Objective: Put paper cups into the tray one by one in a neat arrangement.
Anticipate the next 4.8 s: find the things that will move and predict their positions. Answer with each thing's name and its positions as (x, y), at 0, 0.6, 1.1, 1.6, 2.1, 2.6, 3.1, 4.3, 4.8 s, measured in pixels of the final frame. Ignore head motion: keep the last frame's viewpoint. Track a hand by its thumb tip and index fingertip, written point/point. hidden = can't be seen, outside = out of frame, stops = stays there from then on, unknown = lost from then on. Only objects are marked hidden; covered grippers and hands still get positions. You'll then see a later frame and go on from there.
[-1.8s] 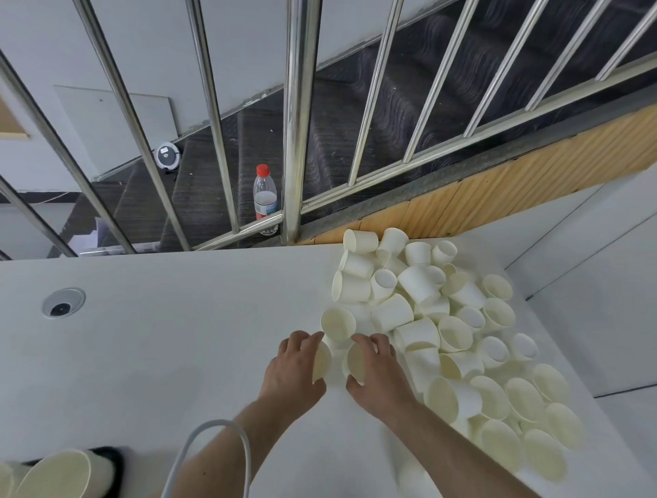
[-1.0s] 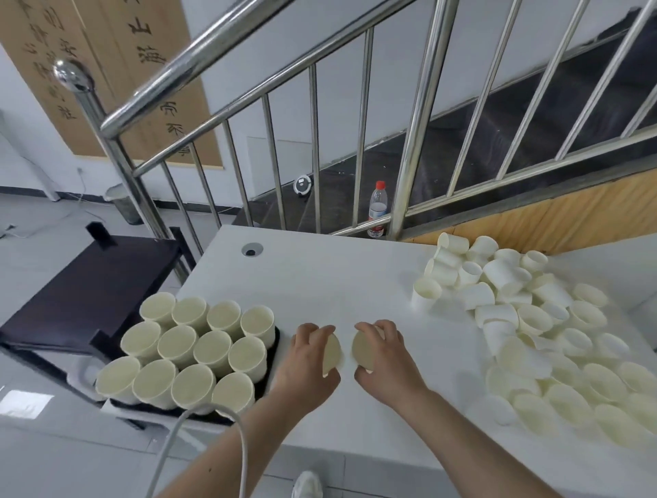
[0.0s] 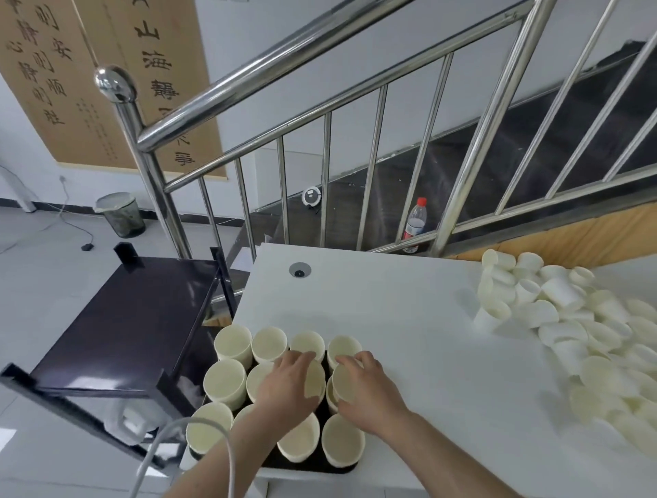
white paper cup: (492, 315) (492, 315) (492, 315) (492, 315) (492, 315) (498, 314) (455, 299) (469, 306) (490, 333)
white paper cup: (496, 293) (496, 293) (496, 293) (496, 293) (496, 293) (496, 293) (494, 290) (488, 315) (509, 343)
left hand: (317, 391)/(315, 346) (316, 394)/(314, 358) (391, 383)/(387, 352) (528, 414)/(519, 380) (523, 332)/(512, 305) (505, 318)/(501, 293) (465, 303)/(456, 280) (469, 313)/(465, 285) (492, 346)/(484, 309)
right hand: (341, 394)/(335, 352) (336, 402)/(340, 370) (402, 390)/(408, 353) (552, 412)/(553, 378) (553, 354)/(552, 331) (519, 321)/(518, 301) (500, 299)/(490, 279) (493, 317)/(486, 292) (514, 353)/(506, 317)

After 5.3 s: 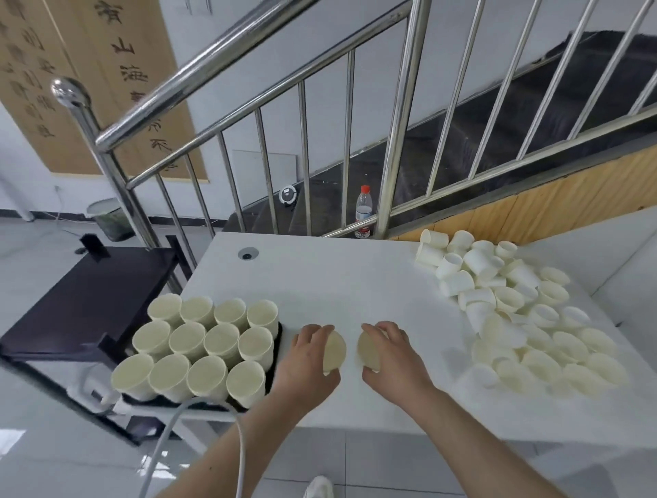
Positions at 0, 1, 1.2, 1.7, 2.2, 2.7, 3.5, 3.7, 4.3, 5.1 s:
white paper cup: (332, 351) (145, 360) (153, 367) (160, 376) (151, 378) (142, 379) stops
white paper cup: (370, 350) (172, 362) (172, 367) (182, 378) stops
white paper cup: (480, 264) (480, 264) (480, 264) (480, 264) (480, 264) (480, 264) (480, 264) (480, 264) (481, 264) (454, 265)
left hand: (335, 363)/(331, 319) (117, 369)/(119, 329) (124, 372)/(127, 332) (130, 378)/(135, 347) (150, 364)/(153, 335) (268, 360)/(270, 329) (425, 333)/(424, 311) (435, 309)/(433, 290) (439, 279)/(435, 258) (455, 262)/(432, 241)
right hand: (367, 364)/(363, 320) (147, 372)/(146, 332) (143, 375)/(146, 335) (153, 381)/(164, 350) (174, 371)/(181, 342) (293, 369)/(297, 335) (450, 344)/(454, 318) (462, 313)/(466, 293) (473, 271)/(494, 254) (465, 259)/(460, 259)

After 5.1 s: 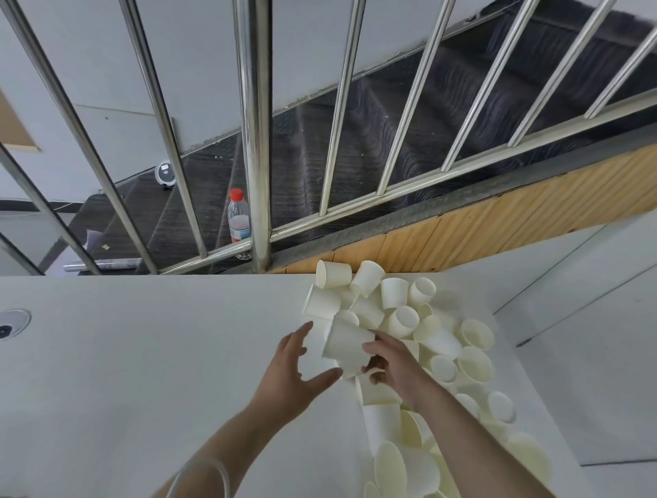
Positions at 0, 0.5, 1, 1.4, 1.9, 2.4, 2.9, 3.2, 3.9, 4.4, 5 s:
white paper cup: (348, 343) (307, 360) (274, 374) (273, 383) (274, 387) (263, 405) outside outside outside outside outside
white paper cup: (353, 357) (353, 357) (350, 358) (320, 370) (314, 382) (309, 399) outside outside outside outside outside
left hand: (339, 369)/(311, 318) (314, 370)/(301, 326) (283, 384)/(275, 339) (273, 395)/(275, 349) (280, 400)/(279, 353) (270, 424)/(273, 366) outside outside outside outside outside
right hand: (360, 346)/(354, 340) (362, 342)/(362, 344) (358, 354)/(360, 350) (327, 376)/(325, 378) (308, 402)/(302, 351) (306, 414)/(298, 363) outside/(222, 496) outside outside outside outside

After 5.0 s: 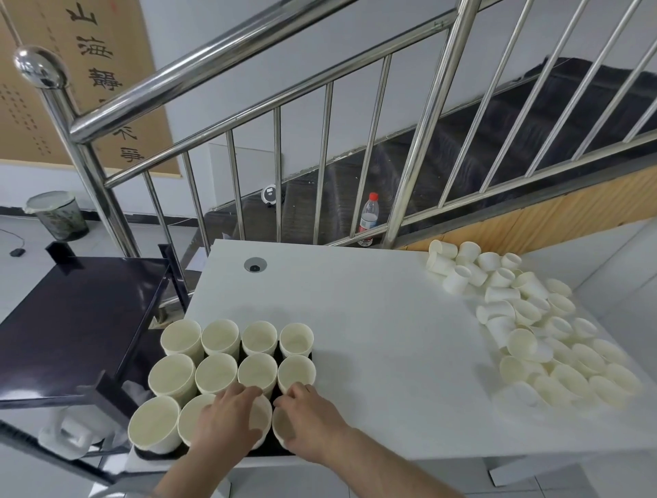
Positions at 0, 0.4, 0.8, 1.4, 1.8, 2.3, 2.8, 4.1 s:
white paper cup: (457, 279) (457, 279) (457, 279) (457, 279) (457, 279) (456, 279) (446, 287) (419, 298)
white paper cup: (475, 274) (475, 274) (475, 274) (475, 274) (475, 274) (475, 274) (475, 274) (460, 290)
left hand: (265, 421)/(267, 379) (289, 398)/(287, 364) (397, 380)/(392, 351) (483, 348)/(477, 325) (463, 296)/(458, 279) (450, 281)/(445, 266) (450, 283)/(436, 263) (428, 295)/(425, 271)
right hand: (289, 433)/(282, 406) (313, 412)/(301, 375) (411, 399)/(402, 362) (501, 361)/(495, 332) (485, 309)/(481, 289) (463, 277)/(462, 259) (458, 264)/(455, 263) (461, 290)/(458, 269)

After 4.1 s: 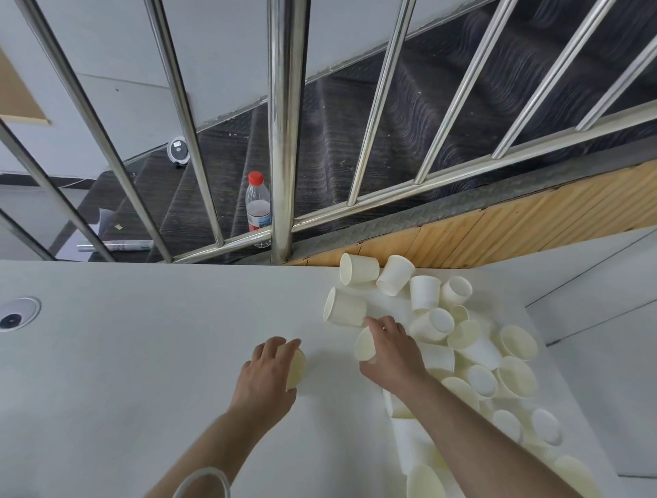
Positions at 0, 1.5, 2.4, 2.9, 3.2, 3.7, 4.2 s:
white paper cup: (294, 368) (276, 484) outside outside outside outside outside
white paper cup: (369, 344) (340, 470) outside outside outside outside outside
left hand: (294, 380)/(298, 331) outside/(288, 438) outside outside outside outside outside
right hand: (361, 358)/(364, 316) outside/(328, 433) outside outside outside outside outside

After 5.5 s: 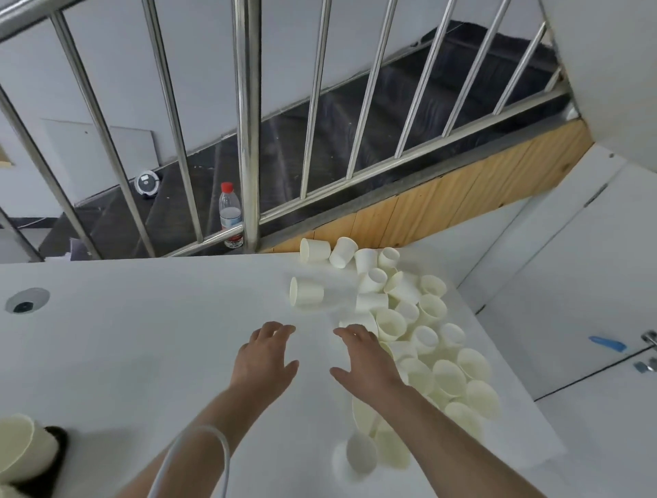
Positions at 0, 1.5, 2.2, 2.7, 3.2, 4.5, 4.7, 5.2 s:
white paper cup: (306, 292) (276, 305) (270, 307) (273, 307) (274, 310) (210, 411) (150, 446) outside
white paper cup: (314, 251) (314, 251) (315, 251) (298, 281) (296, 296) (270, 398) (220, 429) outside
left hand: (297, 355)/(293, 319) (282, 302)/(270, 275) (273, 306)/(265, 275) (276, 305)/(267, 274) (279, 308)/(268, 277) (197, 450)/(189, 379) outside/(113, 417) outside
right hand: (332, 362)/(335, 324) (300, 307)/(295, 287) (299, 266)/(307, 244) (307, 276)/(305, 265) (296, 305)/(287, 272) (258, 438)/(251, 367) (200, 484)/(195, 399) outside

